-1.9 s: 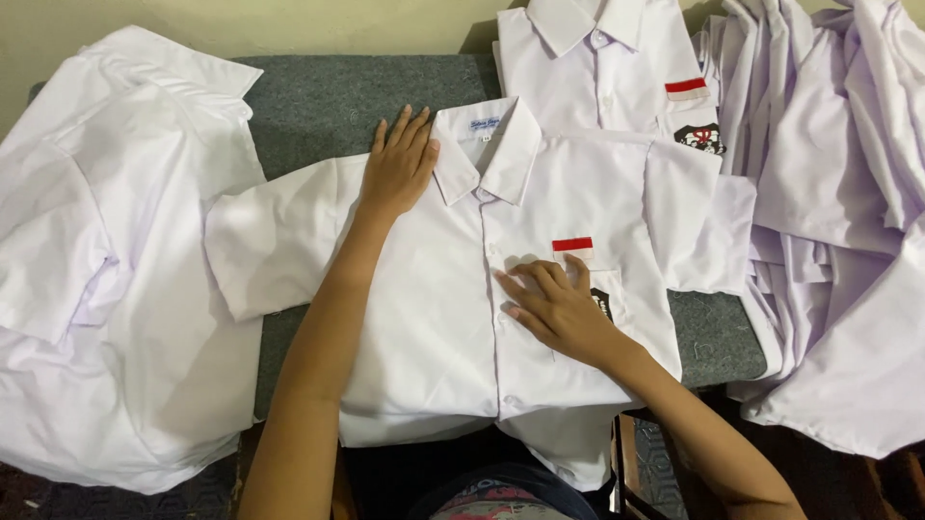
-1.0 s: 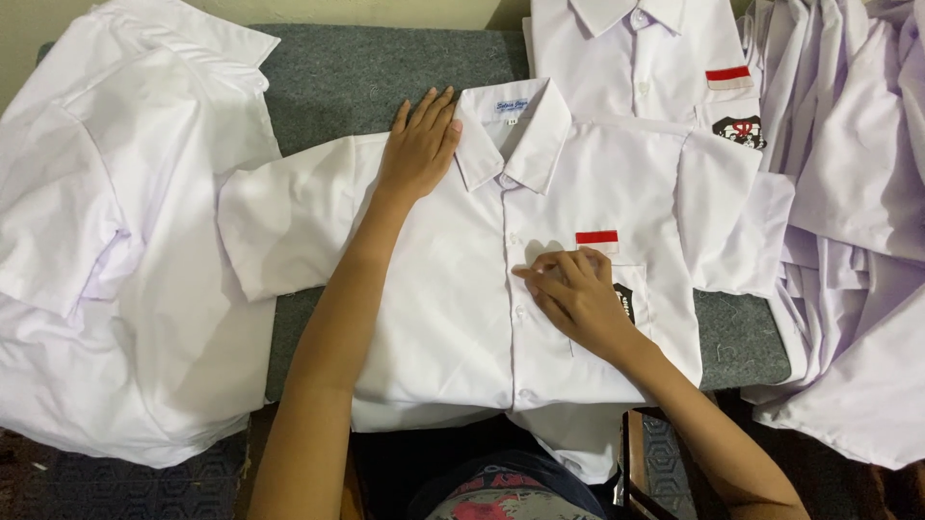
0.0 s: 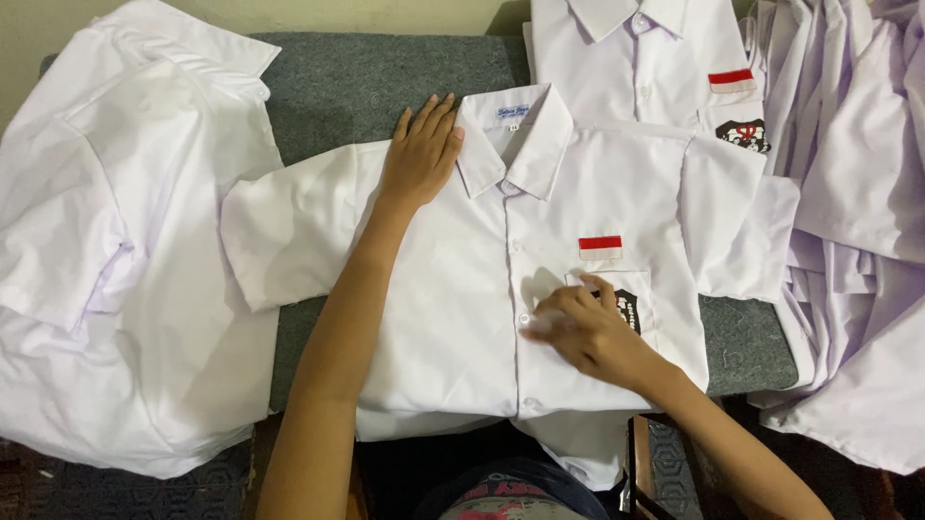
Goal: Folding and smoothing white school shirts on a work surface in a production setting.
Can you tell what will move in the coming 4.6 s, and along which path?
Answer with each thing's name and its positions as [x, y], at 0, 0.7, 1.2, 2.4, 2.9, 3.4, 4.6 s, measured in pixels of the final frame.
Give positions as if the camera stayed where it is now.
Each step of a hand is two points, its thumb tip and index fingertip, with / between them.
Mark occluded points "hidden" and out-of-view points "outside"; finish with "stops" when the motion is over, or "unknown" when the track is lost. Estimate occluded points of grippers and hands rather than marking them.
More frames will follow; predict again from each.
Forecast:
left hand: [459, 132]/[458, 103] [458, 132]/[458, 106] [457, 133]/[457, 106] [467, 133]/[457, 120] [502, 148]/[509, 120] [603, 290]/[631, 260] [610, 171]/[592, 149]
right hand: [548, 341]/[523, 336] [558, 346]/[541, 329] [543, 315]/[536, 304] [640, 259]/[638, 250] [740, 226]/[772, 211] [700, 254]/[707, 266] [724, 250]/[741, 253]

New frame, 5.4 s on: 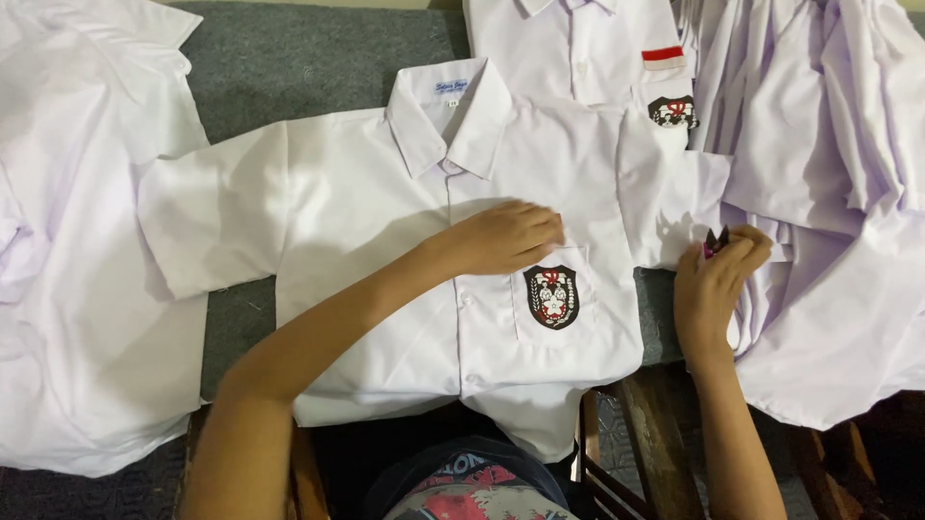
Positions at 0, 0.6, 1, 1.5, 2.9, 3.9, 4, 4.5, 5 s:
small black thread snips: [714, 244] [494, 308] [489, 307] [488, 307] [489, 302] [694, 279] [696, 286] [683, 275] [675, 278]
left hand: [551, 245]/[553, 241] [457, 306]/[454, 299] [462, 304]/[458, 297] [460, 305]/[457, 297] [461, 297]/[458, 289] [648, 237]/[676, 223] [661, 256]/[680, 217] [643, 221]/[641, 214] [637, 282]/[659, 255]
right hand: [708, 252]/[720, 246] [496, 321]/[504, 301] [490, 319]/[498, 302] [489, 317]/[497, 305] [486, 313]/[495, 302] [679, 294]/[689, 279] [676, 298]/[689, 282] [657, 281]/[677, 271] [762, 233]/[757, 212]

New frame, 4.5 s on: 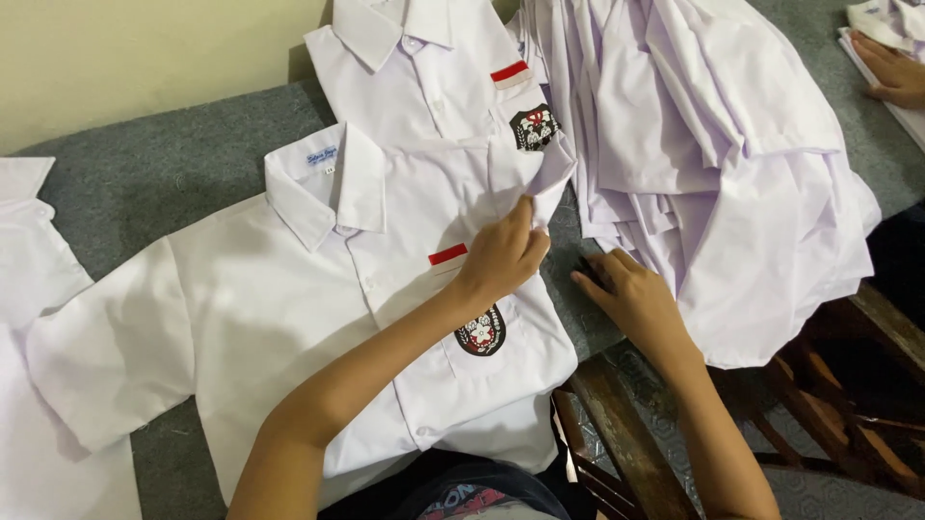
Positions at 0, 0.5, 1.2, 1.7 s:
left hand: [538, 231]/[535, 225] [551, 289]/[562, 258] [298, 314]/[294, 271] [145, 330]/[95, 300]
right hand: [572, 280]/[587, 265] [641, 214]/[629, 197] [376, 314]/[354, 278] [476, 242]/[476, 191]

